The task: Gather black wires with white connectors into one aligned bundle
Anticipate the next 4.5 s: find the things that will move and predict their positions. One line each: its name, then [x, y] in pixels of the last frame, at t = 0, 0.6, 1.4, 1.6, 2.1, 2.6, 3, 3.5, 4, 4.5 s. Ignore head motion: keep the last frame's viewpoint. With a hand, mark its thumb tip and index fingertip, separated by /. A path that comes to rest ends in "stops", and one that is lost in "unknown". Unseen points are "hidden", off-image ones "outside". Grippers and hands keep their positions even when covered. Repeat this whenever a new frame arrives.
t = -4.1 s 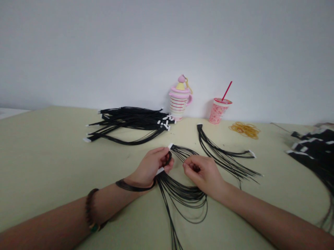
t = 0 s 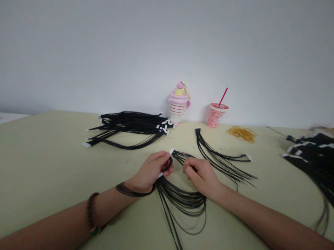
black wire harness with white connectors: [180, 195] [181, 198] [178, 193] [170, 184] [168, 181] [167, 180] [167, 180] [167, 181] [166, 178] [165, 176]
left hand: [173, 154]/[170, 165] [178, 158]/[174, 171] [173, 153]/[170, 166] [171, 151]/[167, 162] [170, 152]/[168, 164] [169, 150]/[167, 161] stops
right hand: [187, 167]/[187, 176] [185, 169]/[185, 175] [185, 174]/[181, 169] [179, 204]/[177, 207] [172, 192]/[174, 202] [170, 194]/[165, 199] [167, 193]/[169, 199] [177, 197]/[170, 200] [166, 186]/[166, 195] [165, 186]/[164, 191]

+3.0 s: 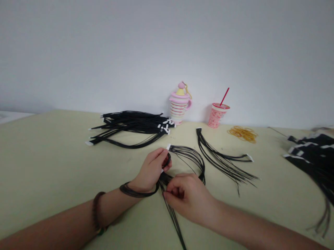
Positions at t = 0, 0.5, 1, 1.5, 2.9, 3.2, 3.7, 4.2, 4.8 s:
black wire harness with white connectors: [168, 179] [169, 180] [168, 177] [166, 176] [178, 195] [178, 197] [180, 200] stops
left hand: [171, 149]/[168, 162] [170, 149]/[168, 162] [169, 149]/[167, 161] [169, 150]/[168, 160] [176, 152]/[171, 162] [176, 154]/[172, 167] [177, 156]/[174, 171] stops
right hand: [169, 192]/[171, 198] [179, 196]/[172, 199] [168, 185]/[167, 194] [167, 185]/[166, 189] [196, 154]/[195, 160] [181, 170]/[180, 179] [183, 171]/[184, 180] [184, 169]/[182, 177] [183, 171]/[184, 180]

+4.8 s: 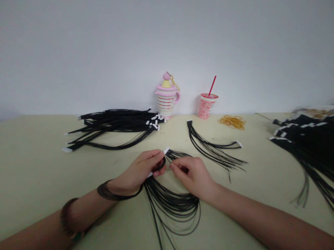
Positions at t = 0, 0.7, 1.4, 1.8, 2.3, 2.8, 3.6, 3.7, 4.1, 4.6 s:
black wire harness with white connectors: [171, 198] [172, 200] [161, 185] [158, 183] [158, 185] [157, 184] [158, 184] [160, 188] [173, 189] [175, 207]
left hand: [165, 153]/[164, 168] [169, 157]/[166, 171] [162, 149]/[160, 163] [162, 150]/[161, 164] [162, 150]/[159, 162] [163, 149]/[160, 162] [162, 150]/[160, 162] [162, 150]/[160, 163] [163, 148]/[160, 164] [169, 155]/[168, 169]
right hand: [174, 167]/[175, 176] [175, 167]/[177, 177] [160, 210]/[167, 217] [165, 197]/[165, 207] [171, 195]/[168, 204] [168, 200]/[168, 205] [168, 194]/[164, 198] [173, 193]/[165, 192] [245, 98]/[240, 98] [176, 158]/[170, 162]

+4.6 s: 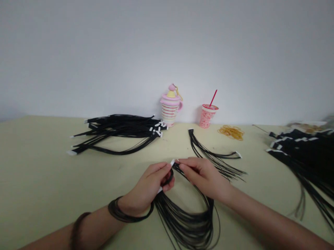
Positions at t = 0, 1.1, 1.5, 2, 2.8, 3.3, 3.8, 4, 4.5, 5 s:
black wire harness with white connectors: [180, 215] [179, 211] [179, 211] [179, 211] [176, 206] [164, 189] [163, 189] [164, 189] [171, 193] [174, 205]
left hand: [174, 163]/[172, 177] [171, 162]/[169, 177] [171, 163]/[170, 176] [174, 164]/[172, 178] [170, 161]/[168, 174] [161, 154]/[159, 164] [161, 154]/[159, 164] [161, 155]/[160, 165] [163, 155]/[160, 165] [167, 157]/[164, 170]
right hand: [181, 166]/[174, 169] [178, 173]/[180, 179] [178, 172]/[181, 178] [180, 173]/[180, 183] [181, 179]/[177, 174] [176, 209]/[175, 208] [174, 213]/[172, 218] [166, 221]/[168, 228] [228, 128]/[220, 126] [178, 175]/[178, 180]

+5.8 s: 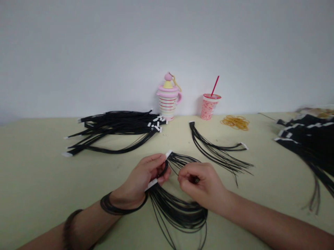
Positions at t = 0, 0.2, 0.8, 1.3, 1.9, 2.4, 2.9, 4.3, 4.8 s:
black wire harness with white connectors: [175, 206] [175, 206] [177, 210] [170, 193] [175, 196] [176, 216] [178, 215] [182, 224] [189, 208]
left hand: [168, 156]/[164, 171] [169, 156]/[164, 171] [172, 160]/[171, 177] [164, 152]/[163, 165] [165, 152]/[162, 163] [172, 159]/[169, 172] [172, 159]/[170, 171] [177, 168]/[175, 183] [146, 206]/[173, 186]
right hand: [185, 181]/[183, 188] [185, 179]/[183, 186] [184, 177]/[184, 183] [178, 234]/[175, 235] [228, 115]/[226, 115] [182, 178]/[184, 186] [184, 175]/[185, 184] [181, 175]/[177, 162] [194, 145]/[190, 144]

